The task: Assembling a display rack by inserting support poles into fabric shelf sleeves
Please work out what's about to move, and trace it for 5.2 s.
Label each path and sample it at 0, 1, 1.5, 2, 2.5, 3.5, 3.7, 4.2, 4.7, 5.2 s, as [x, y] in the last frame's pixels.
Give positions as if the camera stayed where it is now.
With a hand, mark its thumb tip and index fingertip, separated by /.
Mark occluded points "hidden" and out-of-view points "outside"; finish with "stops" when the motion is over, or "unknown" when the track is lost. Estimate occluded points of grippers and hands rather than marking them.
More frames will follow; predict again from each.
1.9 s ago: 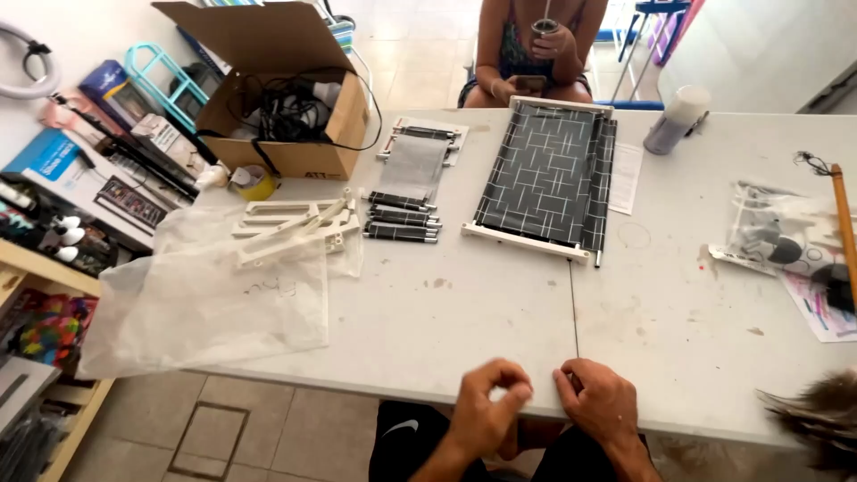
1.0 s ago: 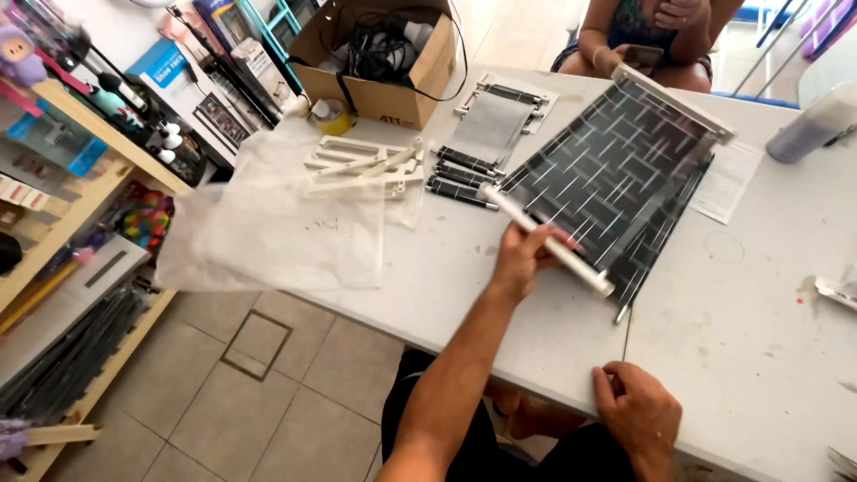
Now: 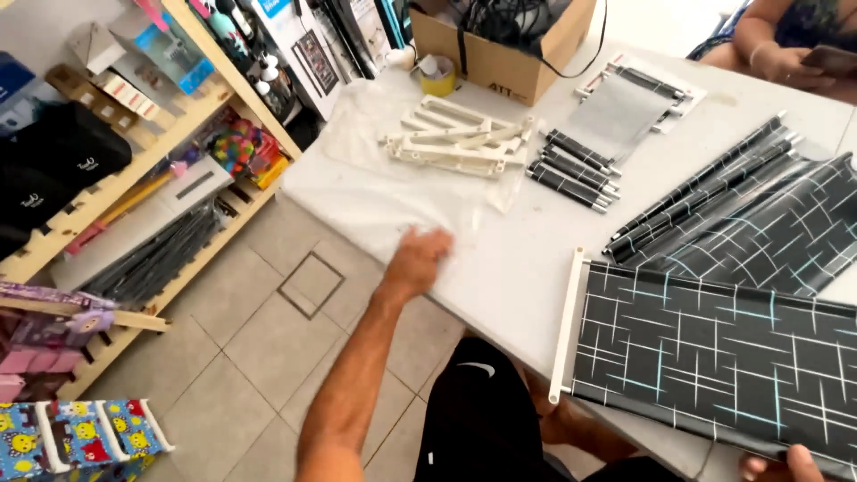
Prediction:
black patterned shelf with white end brackets: [716, 364] [688, 311] stops
translucent white plastic bag: [388, 214] [415, 261] [379, 222] [374, 217] [374, 214] [371, 215] [369, 212] [371, 215] [360, 207] [382, 205]
left hand: [438, 249]/[449, 254] [446, 244]/[436, 213] [377, 193]/[355, 169] [411, 209]/[388, 188] [405, 184]/[422, 167] [416, 188]/[421, 171] [417, 188]/[424, 166] [421, 193]/[420, 161] [418, 183]/[402, 159] [416, 164]/[403, 159]
right hand: [798, 387]/[824, 354] [703, 379]/[686, 366] unknown

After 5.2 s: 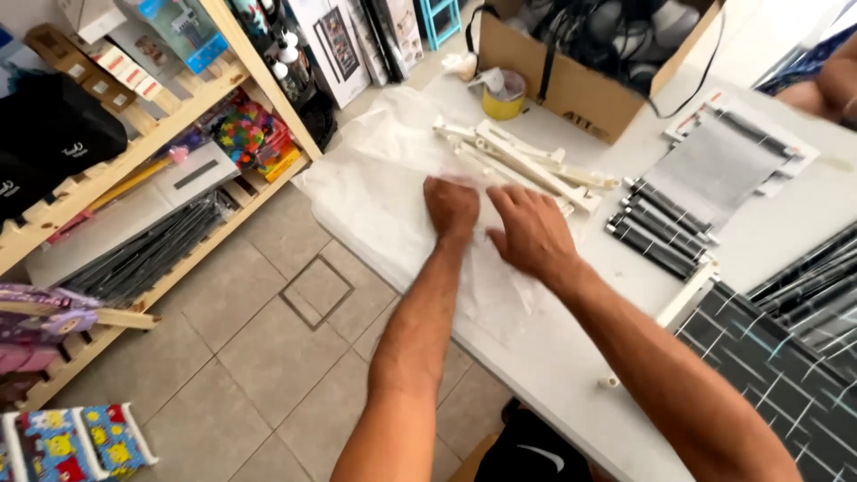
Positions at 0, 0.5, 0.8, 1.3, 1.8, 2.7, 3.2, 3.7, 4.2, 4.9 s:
black patterned shelf with white end brackets: [777, 368] [777, 368] [762, 425] [782, 476] outside outside outside outside outside outside
short fabric side panel with two poles: [706, 174] [706, 174] [706, 174] [706, 174] [717, 176] outside [770, 361] [678, 286] [721, 373] [614, 438]
left hand: [461, 188]/[446, 180] [422, 247]/[414, 242] [625, 378]/[618, 347] [655, 404]/[649, 402] [687, 233]/[707, 220] outside [820, 349]/[838, 330] [667, 336]/[673, 314] [736, 371]/[736, 338] [647, 437]/[633, 414]
right hand: [495, 235]/[491, 199] outside outside outside outside outside outside [805, 315]/[825, 286] [779, 463]/[810, 437] outside

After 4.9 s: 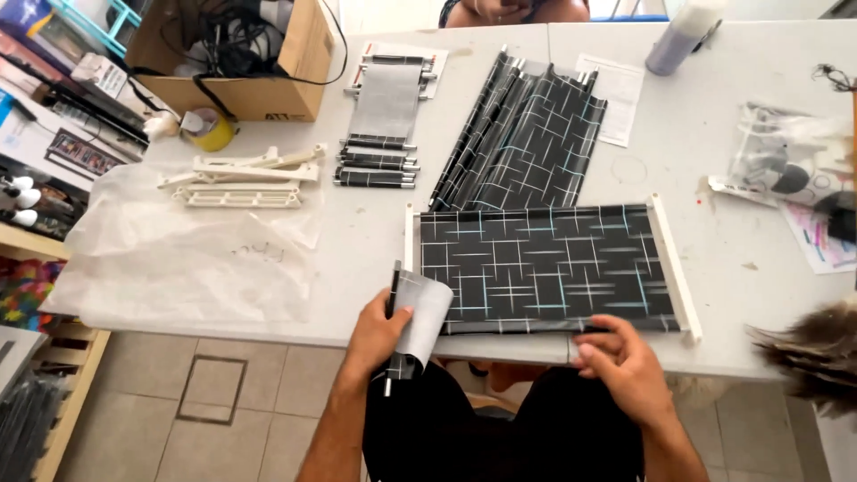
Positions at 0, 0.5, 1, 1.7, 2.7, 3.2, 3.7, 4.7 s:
black patterned shelf with white end brackets: [542, 270] [604, 223] [611, 224] [612, 199] [621, 190] stops
short fabric side panel with two poles: [419, 319] [494, 341] [492, 346] [491, 348] [566, 295] [573, 298] [658, 271] [649, 281]
left hand: [410, 302]/[408, 294] [488, 326]/[490, 312] [486, 327]/[487, 313] [488, 332]/[489, 325] [503, 312]/[531, 263] [553, 315]/[555, 275] [542, 231]/[560, 205] [547, 241]/[559, 215]
right hand: [584, 343]/[589, 318] [648, 259]/[688, 232] [686, 236]/[702, 199] [672, 204]/[690, 167] [526, 325]/[540, 289] [553, 311]/[566, 293] [749, 297]/[782, 271] [749, 310]/[780, 287]

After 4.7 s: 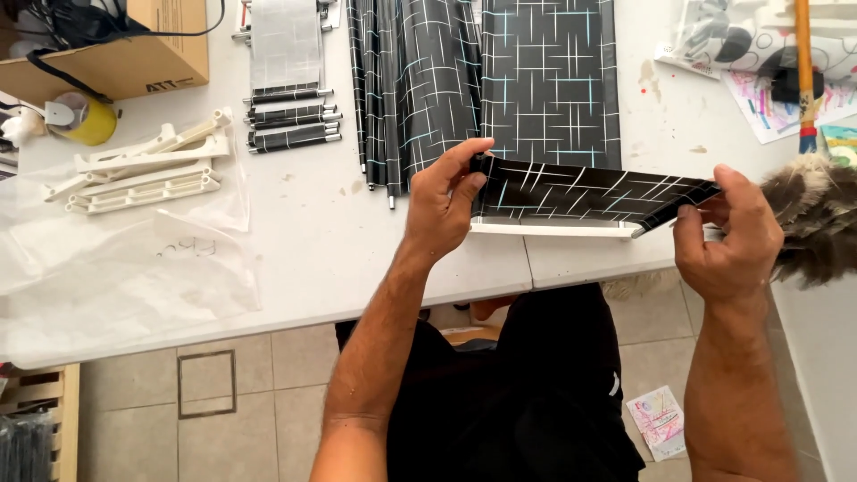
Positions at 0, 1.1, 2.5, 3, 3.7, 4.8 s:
black patterned shelf with white end brackets: [549, 94] [549, 94] [549, 94] [550, 114] [502, 218] [434, 214]
short fabric side panel with two poles: [589, 195] [586, 196] [586, 209] [575, 227] [333, 242] [268, 207]
left hand: [481, 173]/[488, 141] [478, 208]/[485, 185] [479, 223]/[446, 178] [465, 248]/[464, 221] [337, 274]/[331, 254] [303, 277]/[282, 259]
right hand: [696, 202]/[723, 171] [683, 205]/[702, 178] [722, 179]/[735, 149] [627, 176]/[619, 169] [422, 298]/[427, 323] [388, 171]/[386, 164]

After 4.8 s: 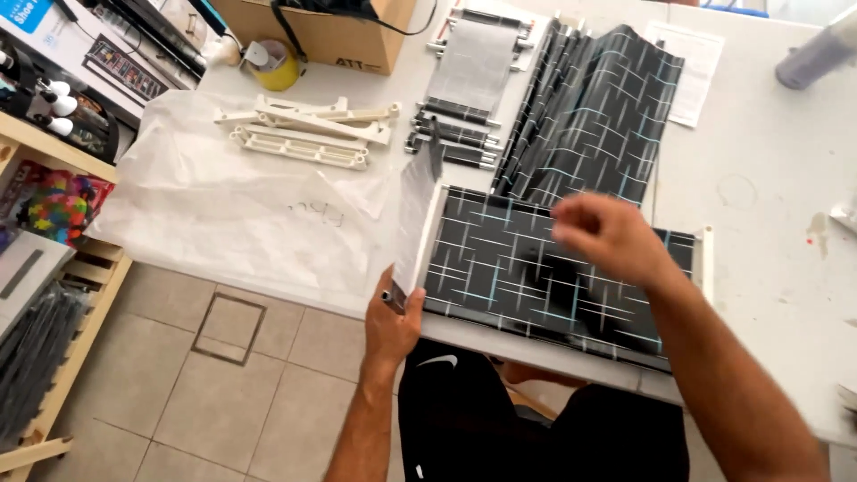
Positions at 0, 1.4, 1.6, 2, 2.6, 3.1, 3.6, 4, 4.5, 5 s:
short fabric side panel with two poles: [471, 67] [631, 145] [705, 239] [711, 270] [711, 255] [718, 252] [704, 251] [714, 249] [718, 258] [786, 280]
left hand: [421, 290]/[401, 263] [528, 348]/[512, 301] [601, 295]/[578, 255] [642, 326]/[593, 247] [706, 324]/[699, 243] [729, 316]/[735, 245] [711, 305]/[711, 236] [711, 305]/[707, 235] [726, 313]/[727, 243] [799, 372]/[817, 354]
right hand: [555, 230]/[551, 221] [696, 138]/[696, 133] [808, 217]/[795, 203] [833, 237]/[824, 237] [780, 226]/[833, 132] [761, 213]/[814, 142] [737, 204]/[788, 159] [754, 202]/[819, 165] [749, 208]/[811, 169] [770, 357]/[823, 343]

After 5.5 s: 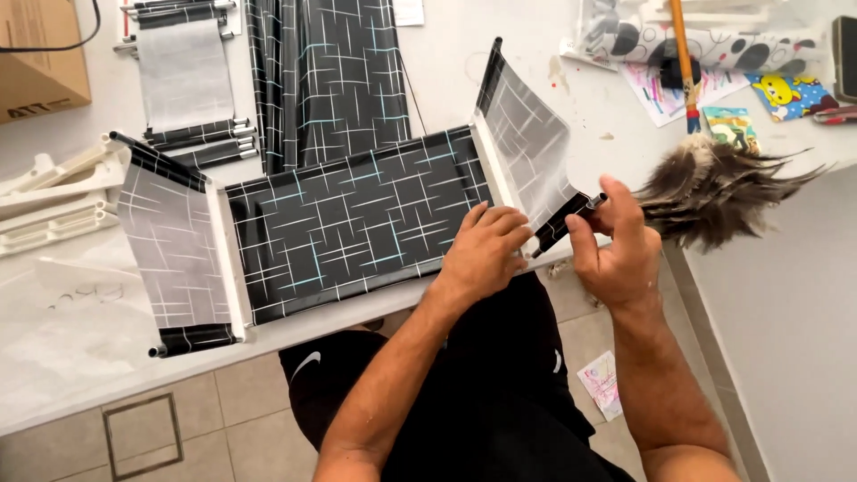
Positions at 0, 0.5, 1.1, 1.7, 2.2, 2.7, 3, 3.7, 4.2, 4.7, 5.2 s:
black patterned shelf with white end brackets: [364, 222] [366, 219] [364, 221] [377, 218] [388, 199] [418, 181] stops
short fabric side panel with two poles: [174, 248] [174, 248] [174, 248] [190, 257] [209, 236] [260, 229] stops
short fabric side panel with two poles: [529, 147] [520, 132] [518, 135] [530, 132] [544, 112] [565, 88] stops
left hand: [523, 266]/[531, 232] [536, 244]/[529, 226] [534, 243]/[530, 221] [471, 308]/[463, 308] [292, 323]/[268, 313] [272, 304]/[266, 279] [287, 283]/[284, 266] [310, 303]/[304, 298] [301, 284]/[302, 281] [299, 284]/[303, 282] [309, 282]/[307, 279]
right hand: [578, 215]/[605, 183] [558, 216]/[583, 192] [552, 219]/[583, 200] [534, 236]/[570, 185] [547, 211]/[560, 215] [544, 232]/[556, 236] [494, 246]/[506, 254] [430, 256]/[446, 265] stops

